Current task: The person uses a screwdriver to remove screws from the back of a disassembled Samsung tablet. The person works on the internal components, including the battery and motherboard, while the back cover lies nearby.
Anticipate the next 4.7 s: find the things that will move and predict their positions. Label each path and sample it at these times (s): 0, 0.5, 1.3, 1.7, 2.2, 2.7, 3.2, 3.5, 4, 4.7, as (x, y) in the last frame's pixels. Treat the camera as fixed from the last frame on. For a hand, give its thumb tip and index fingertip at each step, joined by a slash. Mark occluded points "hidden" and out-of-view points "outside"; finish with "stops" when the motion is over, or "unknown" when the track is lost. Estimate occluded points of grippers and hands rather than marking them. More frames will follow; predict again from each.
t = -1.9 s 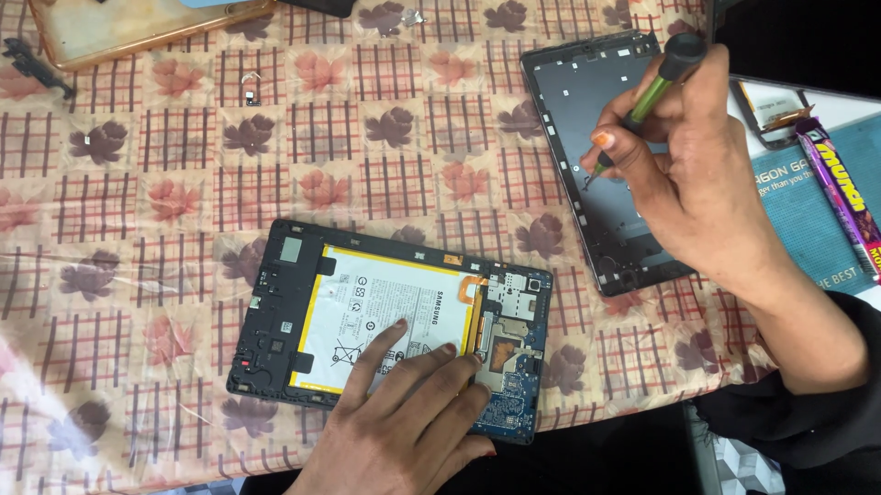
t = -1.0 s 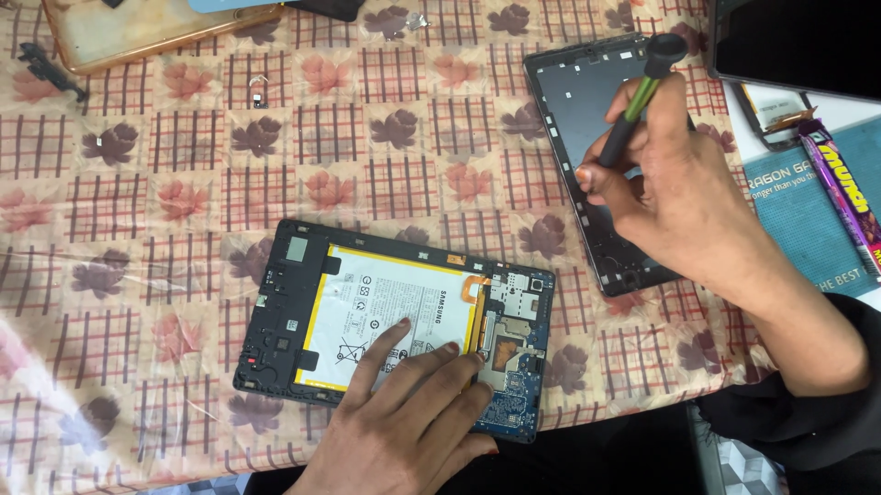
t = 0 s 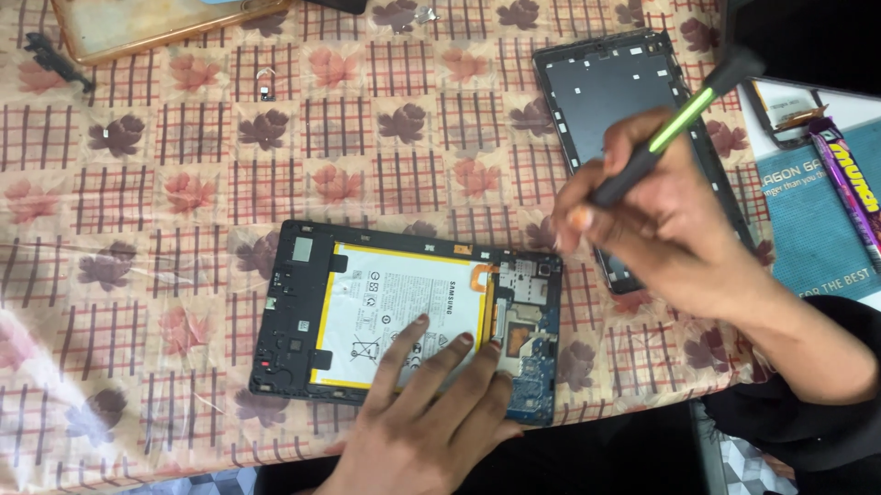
green and black screwdriver: (661, 140) (556, 224) (537, 272) (553, 272) (571, 254) (568, 253) (557, 249) (573, 255) (572, 255) (558, 252)
left hand: (518, 438)/(495, 385) (528, 429)/(508, 382) (528, 432)/(504, 384) (527, 432)/(504, 385) (524, 433)/(505, 380) (528, 439)/(513, 361) (559, 467)/(549, 379) outside/(563, 424) outside/(597, 464) outside
right hand: (582, 216)/(602, 172) (528, 275)/(516, 230) (514, 315)/(548, 232) (550, 306)/(579, 257) (563, 283)/(618, 209) (556, 285)/(609, 218) (556, 279)/(603, 212) (573, 279)/(632, 210) (572, 284)/(625, 215) (556, 284)/(606, 211)

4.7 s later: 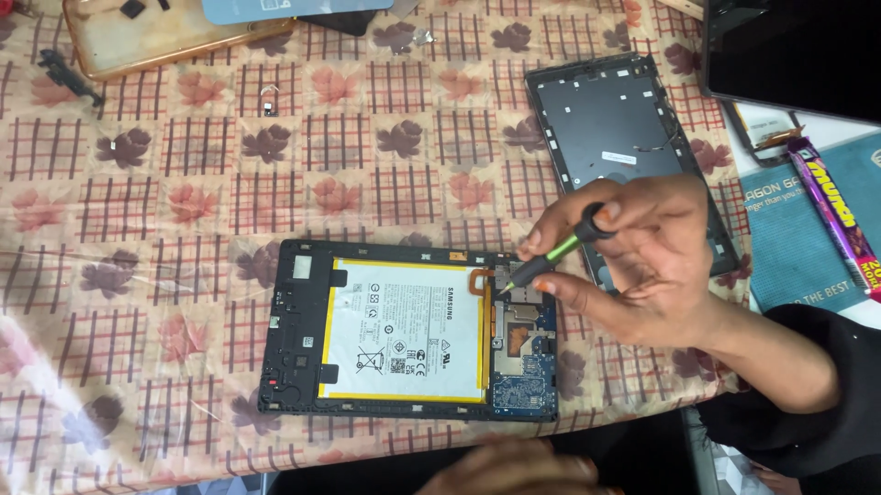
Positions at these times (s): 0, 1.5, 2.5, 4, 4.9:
green and black screwdriver: (555, 253) (639, 109) (631, 109) (648, 98) (597, 161)
left hand: outside (522, 421)/(532, 399) (522, 420)/(529, 399) (521, 414)/(525, 390) (519, 428)/(505, 365)
right hand: (553, 285)/(600, 212) (607, 165)/(599, 155) (604, 164)/(596, 160) (608, 155)/(646, 88) (573, 185)/(578, 149)

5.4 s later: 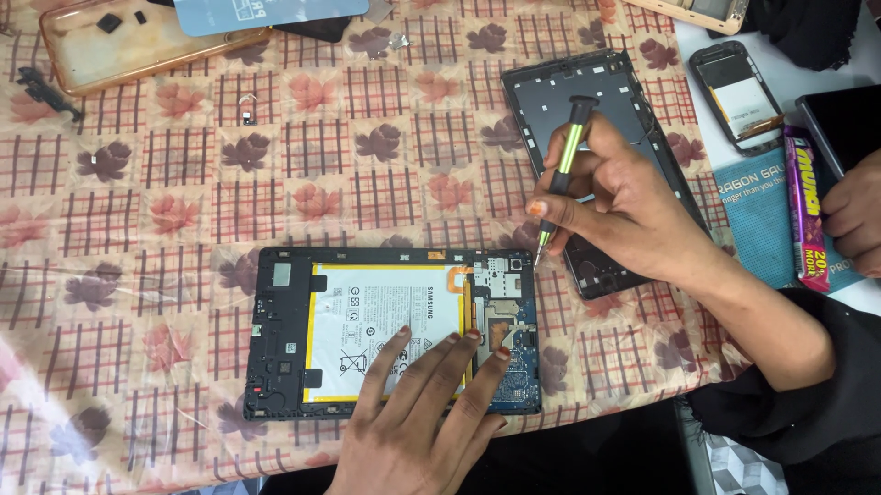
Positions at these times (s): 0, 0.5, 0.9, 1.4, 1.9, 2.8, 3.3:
green and black screwdriver: (563, 172) (547, 189) (550, 186) (550, 186) (546, 185) (548, 182) (558, 175)
opened Samsung tablet with exposed battery: (392, 331) (392, 331) (392, 331) (392, 331) (392, 331) (392, 329) (377, 319)
left hand: (501, 425)/(491, 356) (502, 425)/(490, 365) (504, 426)/(487, 383) (514, 429)/(511, 412) (509, 429)/(512, 411) (508, 436)/(505, 406) (492, 397)/(490, 379)
right hand: (537, 205)/(547, 165) (526, 221)/(530, 179) (529, 218)/(538, 181) (528, 214)/(537, 177) (526, 216)/(533, 178) (525, 213)/(531, 174) (535, 199)/(544, 163)

